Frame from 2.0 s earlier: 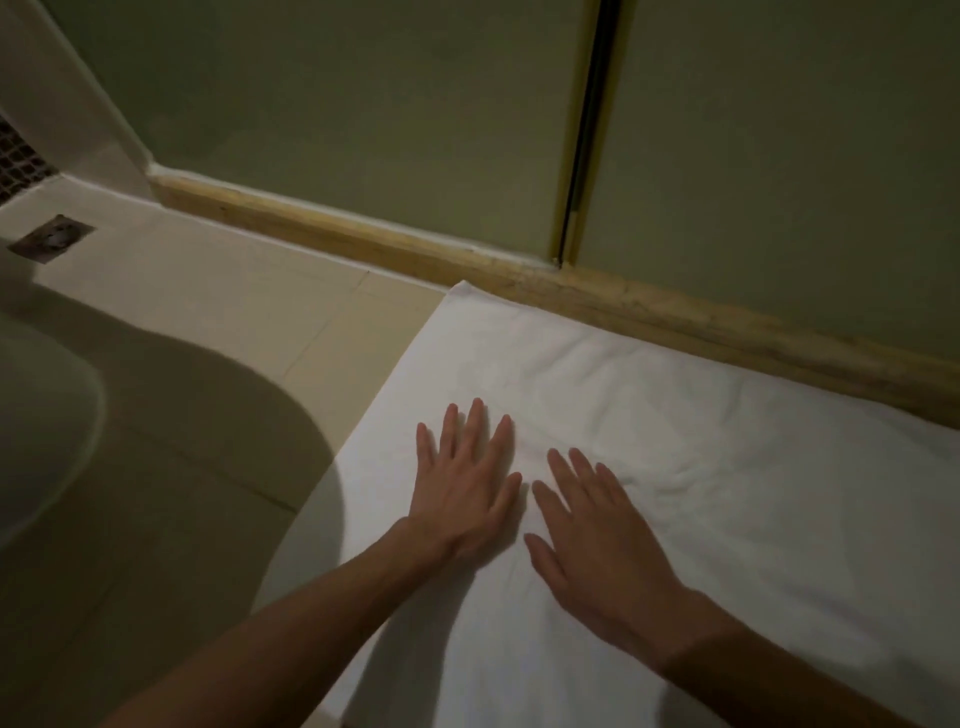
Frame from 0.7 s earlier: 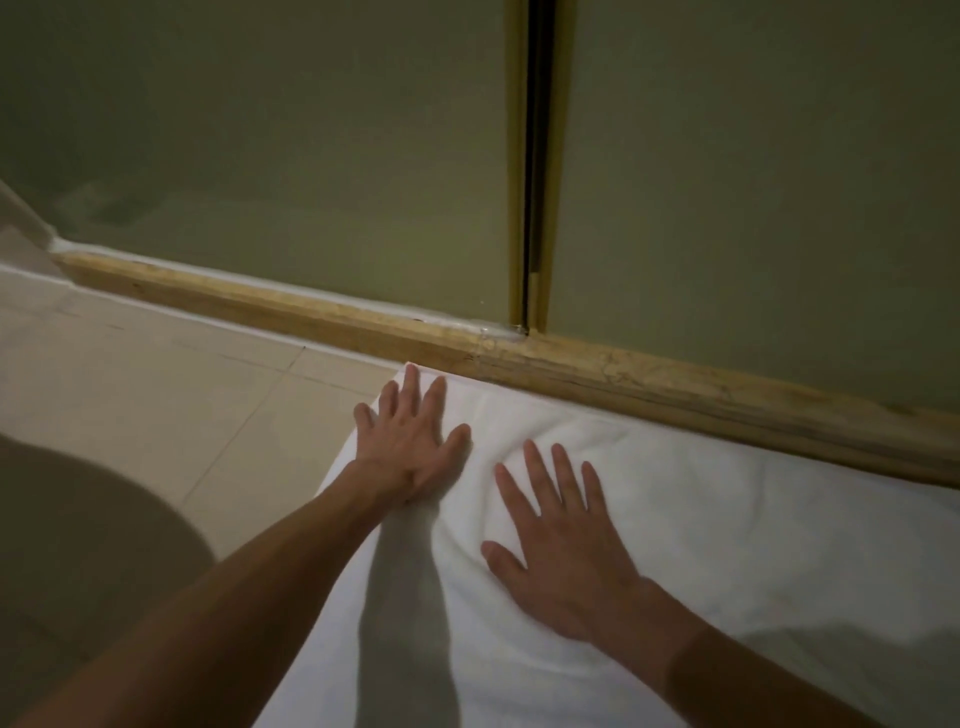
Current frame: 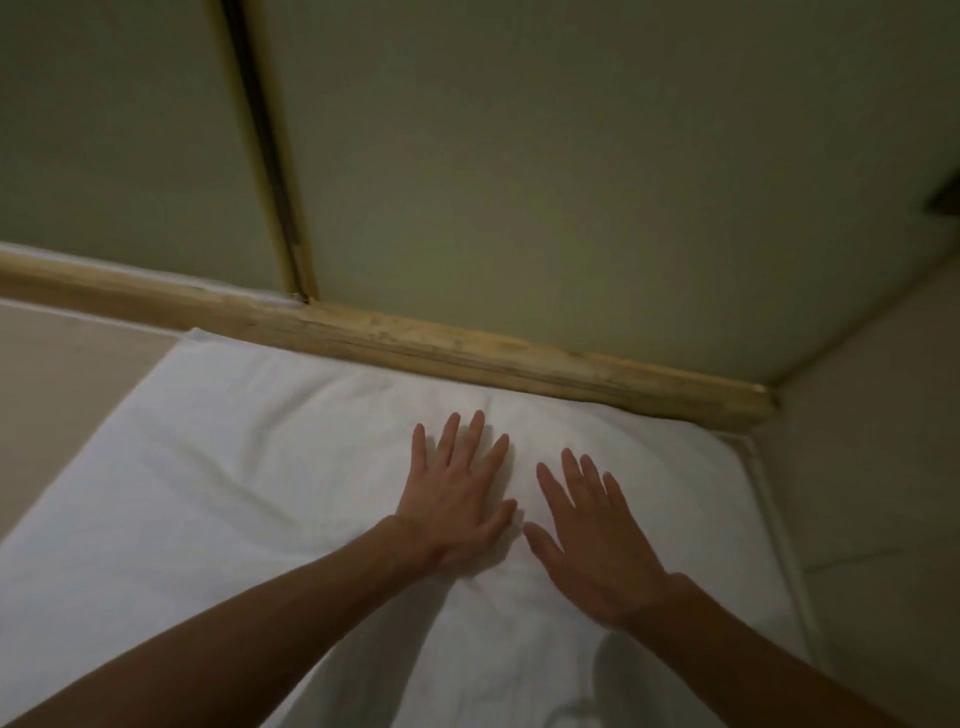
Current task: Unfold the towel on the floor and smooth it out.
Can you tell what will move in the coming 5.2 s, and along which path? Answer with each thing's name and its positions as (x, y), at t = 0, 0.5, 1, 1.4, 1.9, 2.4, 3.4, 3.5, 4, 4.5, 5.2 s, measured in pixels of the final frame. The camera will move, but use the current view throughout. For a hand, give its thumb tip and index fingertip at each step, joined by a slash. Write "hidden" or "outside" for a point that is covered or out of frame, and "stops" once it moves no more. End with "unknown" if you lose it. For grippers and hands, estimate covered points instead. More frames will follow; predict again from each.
white embossed towel: (367, 548) (396, 578) (398, 554) (408, 555) (417, 557) (425, 561) (430, 563) (431, 562) (432, 559) (426, 560) (444, 563)
left hand: (520, 496)/(508, 428) (556, 557)/(552, 483) (640, 553)/(642, 482) (655, 548)/(655, 476) (681, 552)/(678, 483) (684, 552)/(683, 482) (683, 555)/(675, 479) (680, 566)/(674, 487) (670, 571)/(673, 498) (667, 571)/(669, 499) (669, 648)/(669, 570)
right hand: (526, 515)/(539, 454) (621, 548)/(634, 503) (663, 465)/(682, 429) (656, 469)/(684, 441) (674, 471)/(707, 446) (676, 468)/(709, 444) (676, 470)/(706, 440) (675, 478)/(705, 447) (673, 475)/(710, 451) (673, 472)/(710, 450) (694, 589)/(711, 535)

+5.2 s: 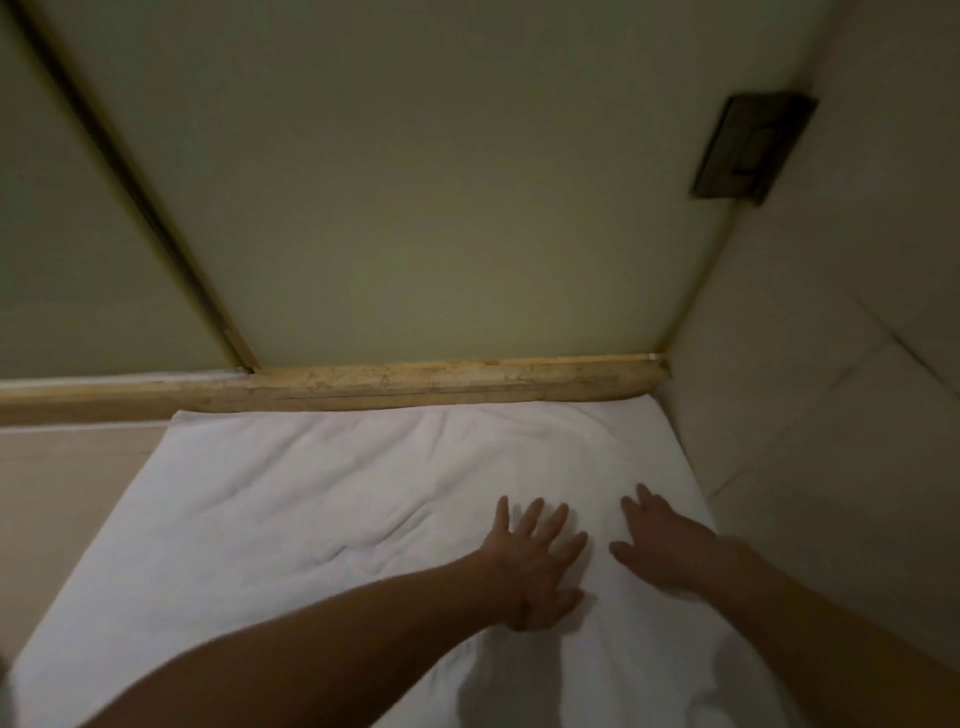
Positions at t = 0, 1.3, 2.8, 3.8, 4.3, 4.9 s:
white embossed towel: (398, 563) (390, 590) (408, 588) (430, 548) (414, 564) (414, 565)
left hand: (583, 587)/(584, 525) outside (486, 585)/(481, 516) (461, 451)/(460, 416) (374, 452)/(376, 415) (277, 451)/(259, 418)
right hand: (608, 536)/(623, 489) outside (511, 616)/(532, 552) (454, 455)/(463, 411) stops

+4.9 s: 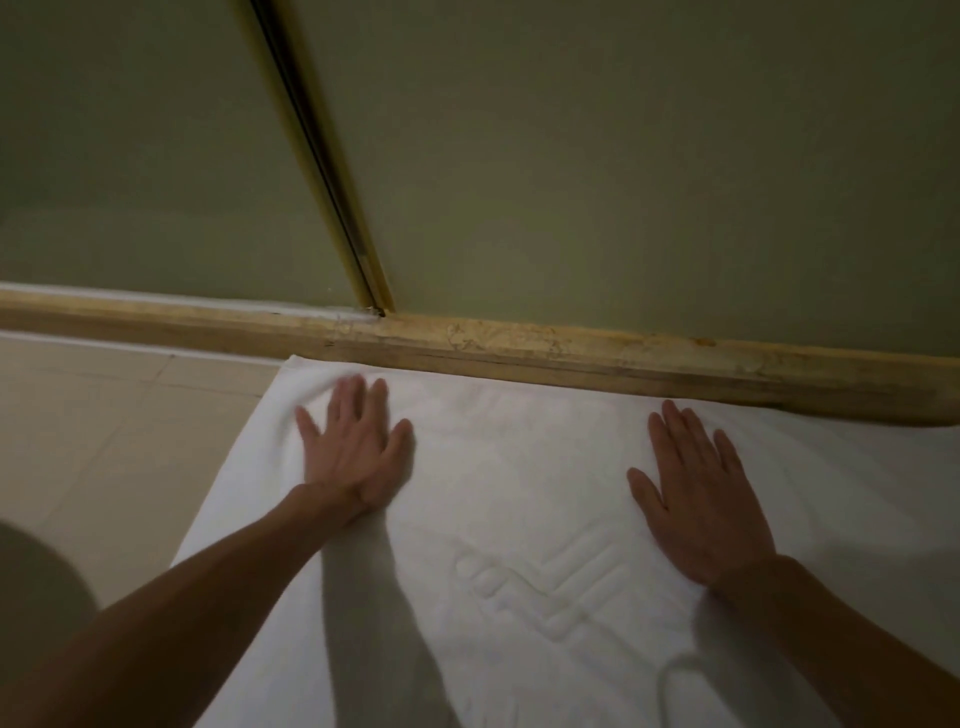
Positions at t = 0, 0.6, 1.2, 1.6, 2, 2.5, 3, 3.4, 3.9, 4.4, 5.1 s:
white embossed towel: (578, 612) (572, 610) (567, 613) (574, 615) (581, 630) (584, 635) (576, 624) (575, 620) (579, 657) stops
left hand: (407, 421)/(384, 373) (370, 408)/(333, 363) (358, 409)/(323, 364) (421, 430)/(386, 375) (657, 583)/(624, 485) (609, 580)/(592, 500) (363, 507)/(354, 443) (297, 502)/(287, 446) (465, 645)/(453, 541) outside/(618, 659) (357, 674)/(349, 580)
right hand: (635, 466)/(655, 408) (634, 465)/(654, 407) (635, 465)/(657, 408) (628, 482)/(649, 420) (655, 576)/(682, 504) (651, 590)/(670, 518) (651, 599)/(666, 519) (651, 600)/(665, 521) (647, 653)/(658, 572) outside/(653, 694) outside/(651, 693)

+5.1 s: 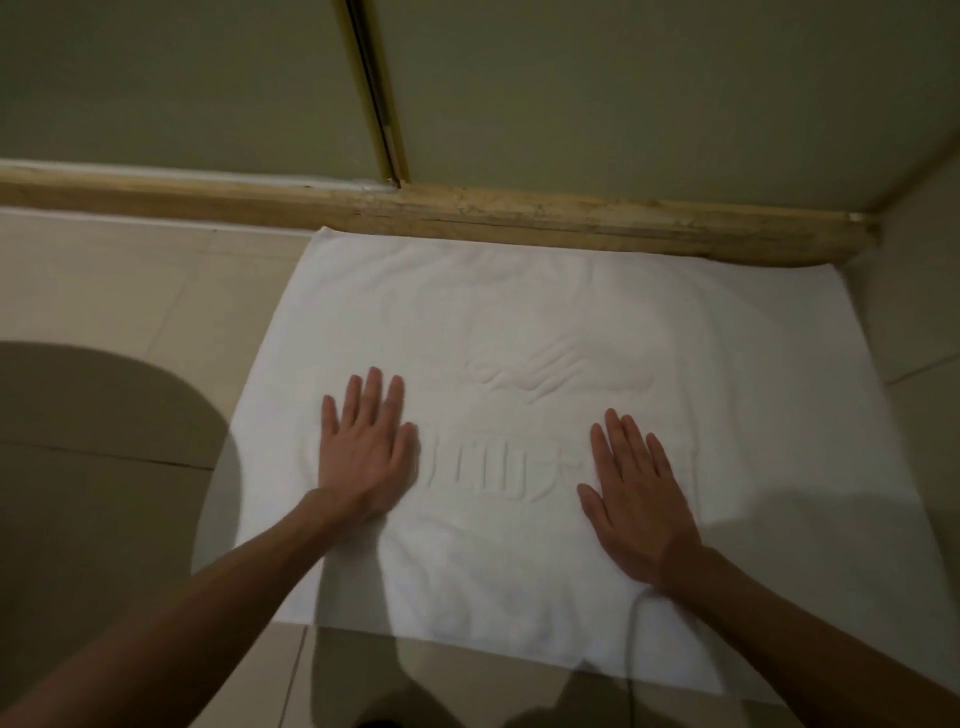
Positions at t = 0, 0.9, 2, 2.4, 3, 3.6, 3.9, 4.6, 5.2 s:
left hand: (407, 422)/(392, 376) (377, 447)/(358, 391) (457, 539)/(439, 474) (342, 531)/(327, 473) (272, 534)/(247, 477) (632, 348)/(633, 299) (669, 316)/(662, 273) (667, 312)/(647, 259) (654, 300)/(641, 259)
right hand: (583, 479)/(600, 431) (585, 483)/(603, 428) (575, 578)/(603, 526) (577, 581)/(605, 523) (577, 578)/(604, 528) (654, 434)/(649, 429) (656, 409)/(654, 389) (643, 279)/(646, 248) (682, 298)/(686, 262)

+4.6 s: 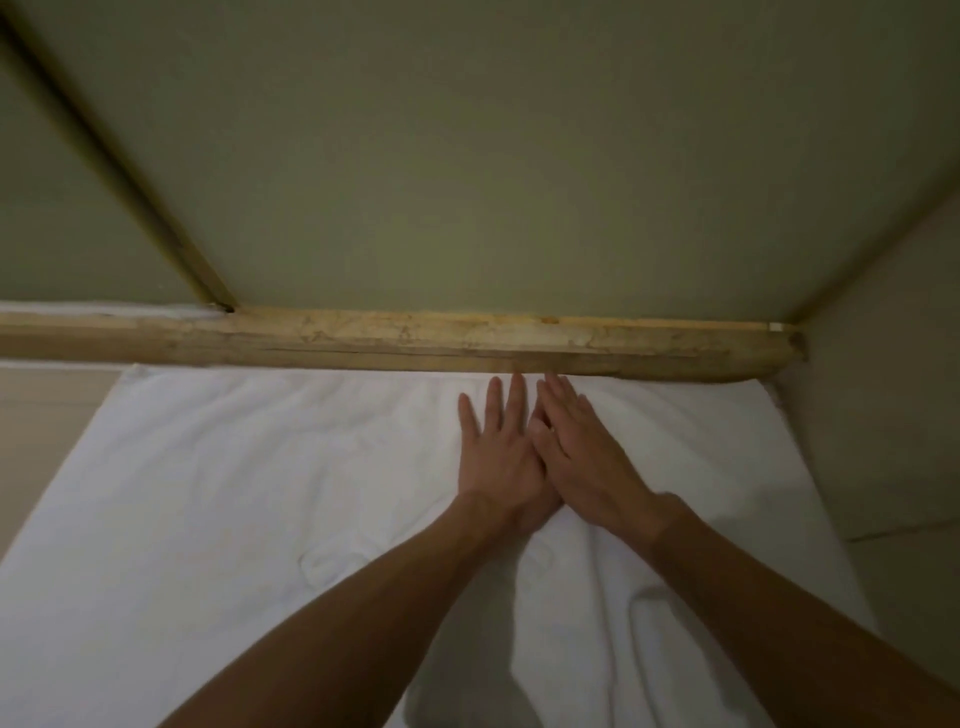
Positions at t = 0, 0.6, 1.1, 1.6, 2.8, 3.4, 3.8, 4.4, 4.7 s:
white embossed towel: (435, 585) (434, 586) (435, 584) (436, 584) (426, 606) (429, 603) (426, 604) (424, 629) (421, 623)
left hand: (571, 451)/(544, 382) (555, 436)/(537, 381) (553, 436)/(536, 379) (553, 437)/(536, 380) (528, 535)/(510, 460) (529, 537)/(513, 461) (528, 535)/(510, 459) (523, 702)/(506, 594) (521, 704)/(501, 600)
right hand: (534, 416)/(539, 372) (584, 439)/(590, 383) (669, 431)/(692, 390) (694, 425)/(735, 391) (549, 545)/(563, 481) (725, 539)/(743, 483) (717, 540)/(744, 484) (530, 721)/(544, 637) outside/(553, 641)

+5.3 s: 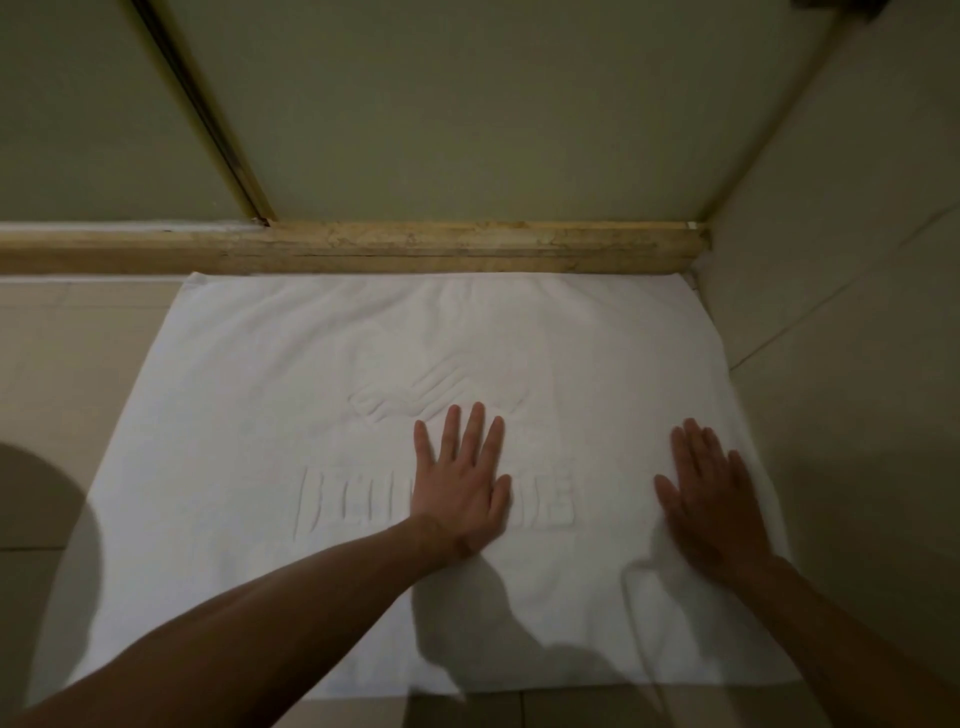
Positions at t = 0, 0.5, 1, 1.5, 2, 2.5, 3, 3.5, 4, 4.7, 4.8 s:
left hand: (509, 472)/(495, 412) (508, 470)/(495, 412) (542, 566)/(532, 495) (539, 569)/(531, 495) (537, 568)/(530, 495) (529, 574)/(520, 504) (526, 582)/(517, 512) (557, 530)/(550, 463) (641, 471)/(627, 411) (726, 447)/(734, 409) (723, 446)/(736, 408)
right hand: (663, 476)/(681, 440) (664, 481)/(686, 440) (536, 572)/(546, 509) (643, 560)/(656, 513) (697, 564)/(707, 529) (673, 513)/(701, 464) (661, 479)/(689, 448) (662, 458)/(702, 419) (667, 456)/(708, 416) (677, 481)/(719, 442) (678, 485)/(723, 442)

